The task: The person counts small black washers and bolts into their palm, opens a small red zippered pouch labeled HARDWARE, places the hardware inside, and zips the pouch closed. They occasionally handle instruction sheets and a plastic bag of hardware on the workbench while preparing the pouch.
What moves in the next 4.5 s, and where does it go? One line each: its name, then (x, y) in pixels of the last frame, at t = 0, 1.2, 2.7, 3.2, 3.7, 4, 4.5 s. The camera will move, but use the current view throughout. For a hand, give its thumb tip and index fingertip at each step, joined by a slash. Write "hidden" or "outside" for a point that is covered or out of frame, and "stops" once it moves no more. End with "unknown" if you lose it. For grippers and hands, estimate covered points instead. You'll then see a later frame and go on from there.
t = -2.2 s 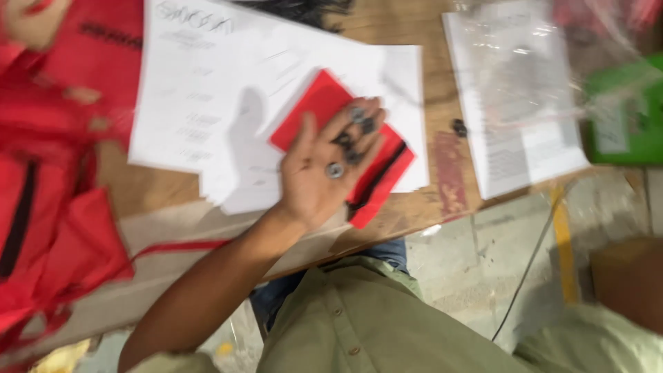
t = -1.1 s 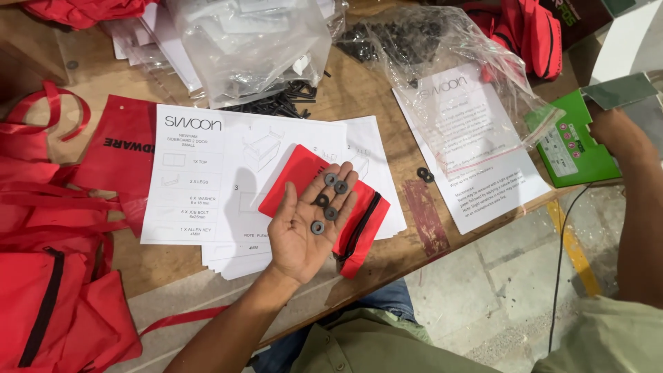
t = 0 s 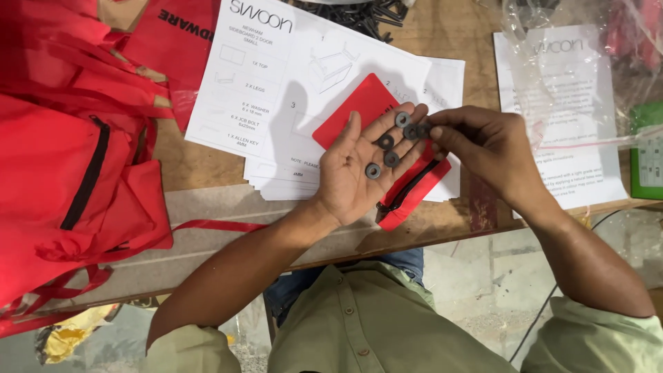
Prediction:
handful of black washers: (392, 144) (385, 150) (385, 157) (400, 158) (401, 155) (416, 153) (415, 165)
single black washer: (424, 130) (611, 129) hidden hidden hidden hidden hidden
left hand: (352, 111)/(412, 107) (348, 114)/(402, 114) (350, 124)/(402, 125) (363, 122)/(421, 123) (361, 121)/(419, 120) (403, 125)/(428, 139) (451, 141)/(470, 111)
right hand: (439, 137)/(428, 124) (604, 143)/(607, 131) (642, 156)/(642, 156) (458, 158)/(447, 156) (486, 121)/(473, 125) (469, 140)/(442, 127) (429, 140)/(404, 129)

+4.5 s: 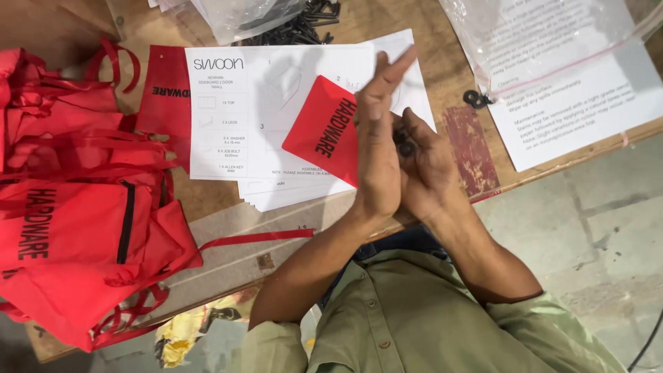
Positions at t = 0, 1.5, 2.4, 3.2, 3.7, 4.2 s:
small red HARDWARE zip pouch: (334, 135) (381, 127) (367, 140) (307, 144) stops
left hand: (377, 113)/(404, 77) (397, 158)/(393, 141) (340, 133)/(333, 113) (332, 168)/(328, 154) (329, 158)/(323, 147) (332, 162)/(326, 150)
right hand: (412, 113)/(383, 109) (470, 101)/(387, 108) (424, 205)/(405, 166) (396, 122)/(382, 108) unknown

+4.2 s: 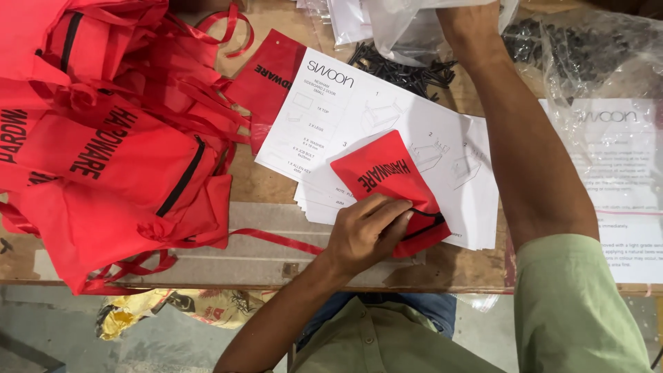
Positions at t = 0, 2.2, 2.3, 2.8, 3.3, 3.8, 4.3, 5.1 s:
small red HARDWARE zip pouch: (390, 189) (407, 160) (405, 158) (400, 213) stops
small clear hardware packet with leaflet: hidden (411, 62) (427, 61) (444, 97) (393, 127) (398, 123) (390, 128) (534, 207)
small clear hardware packet with leaflet: hidden hidden hidden (529, 102) (474, 130) hidden hidden hidden
left hand: (407, 215)/(408, 203) (411, 157)/(411, 146) (420, 162)/(418, 151) (428, 126)/(390, 79) (400, 141)/(400, 120) (380, 142)/(384, 108) (376, 153)/(392, 126) (434, 261)/(436, 211)
right hand: outside/(447, 9) (440, 59)/(438, 47) (453, 66)/(452, 58) (529, 98)/(539, 100) (502, 117)/(500, 129) (471, 118)/(470, 110) (372, 180)/(370, 138) (550, 211)/(543, 214)

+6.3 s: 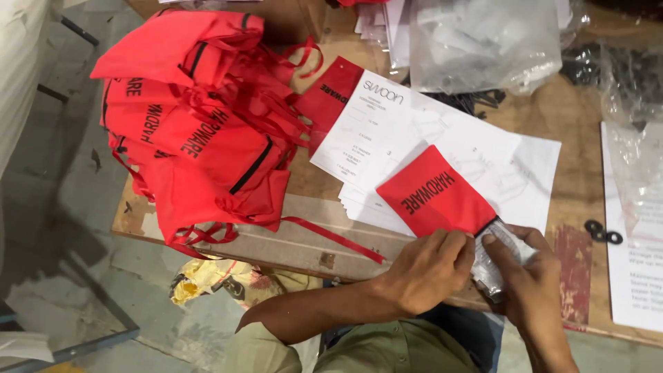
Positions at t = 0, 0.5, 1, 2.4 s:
small red HARDWARE zip pouch: (435, 197) (432, 189) (436, 181) (436, 208)
small clear hardware packet with leaflet: (499, 257) (489, 244) (501, 224) hidden
left hand: (454, 261)/(467, 239) (455, 235)/(466, 220) (461, 242)/(470, 219) (460, 254)/(477, 227)
right hand: (490, 239)/(495, 233) (487, 246)/(485, 252) (491, 229)/(487, 208) (466, 260)/(460, 257)

